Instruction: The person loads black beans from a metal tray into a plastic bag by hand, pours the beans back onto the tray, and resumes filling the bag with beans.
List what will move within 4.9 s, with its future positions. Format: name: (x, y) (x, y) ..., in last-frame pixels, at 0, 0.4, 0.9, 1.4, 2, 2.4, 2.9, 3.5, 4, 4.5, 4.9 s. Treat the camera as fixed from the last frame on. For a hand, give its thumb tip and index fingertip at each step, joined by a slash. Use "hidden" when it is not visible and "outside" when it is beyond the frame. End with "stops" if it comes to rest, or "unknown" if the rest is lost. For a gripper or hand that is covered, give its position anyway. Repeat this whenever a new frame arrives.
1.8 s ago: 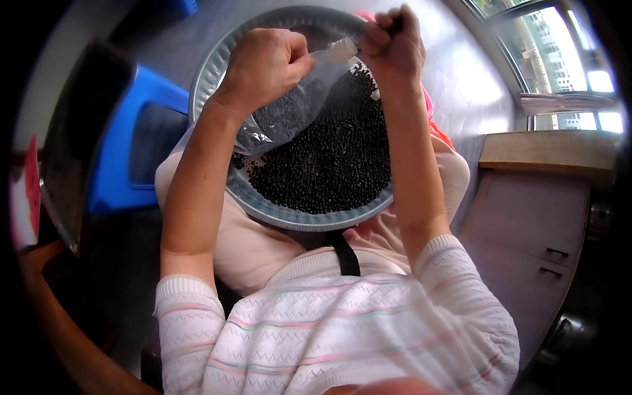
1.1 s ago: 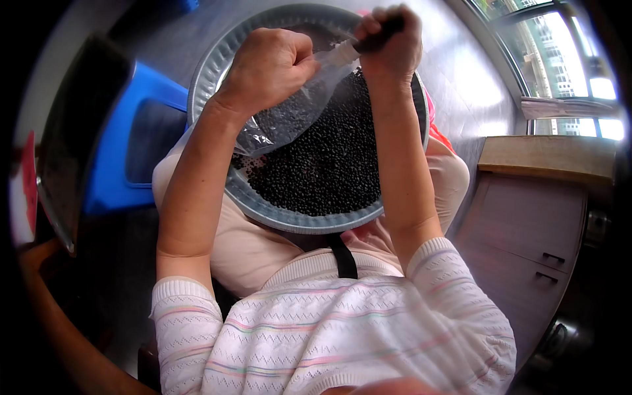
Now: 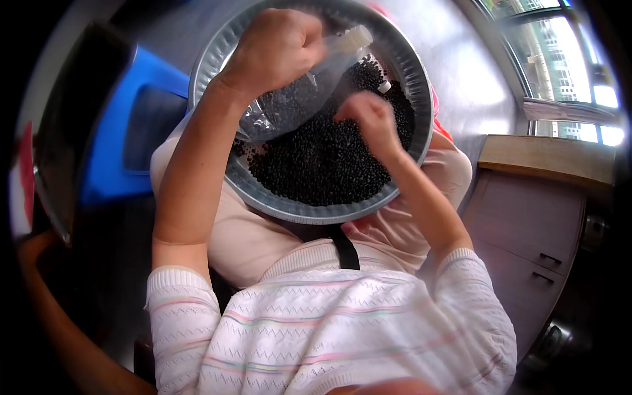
right hand: (349, 101)/(344, 109) (323, 169)/(333, 166) (426, 10)/(414, 25) outside/(401, 6) outside/(391, 3) (387, 106)/(387, 104) (352, 115)/(359, 121) outside/(408, 2) outside/(400, 2) outside/(390, 7) (349, 91)/(350, 85)

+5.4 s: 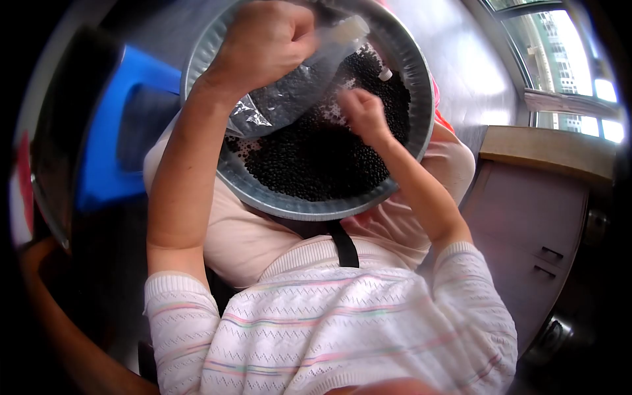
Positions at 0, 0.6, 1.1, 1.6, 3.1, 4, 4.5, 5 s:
right hand: (340, 92)/(345, 109) outside outside outside outside (394, 11)/(386, 14) (275, 188)/(272, 181) (338, 141)/(345, 136)

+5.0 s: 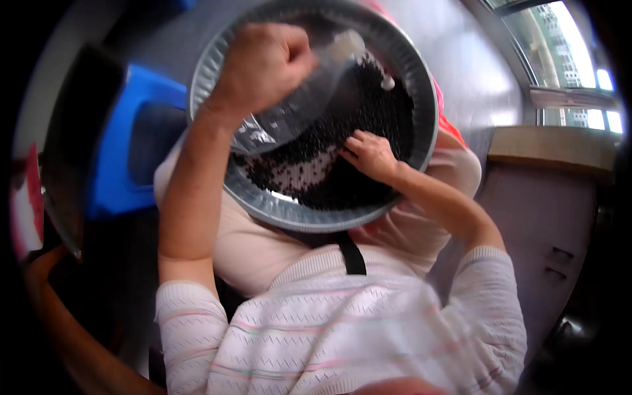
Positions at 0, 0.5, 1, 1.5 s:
clear plastic bag with white spout: (290, 107) (259, 104) (288, 104) (289, 107)
left hand: (310, 55)/(294, 59) (320, 70)/(307, 73) (316, 62)/(299, 64) (318, 63)/(298, 65)
right hand: (343, 152)/(350, 147) (413, 23)/(402, 36) outside/(397, 7) (403, 4)/(386, 15)

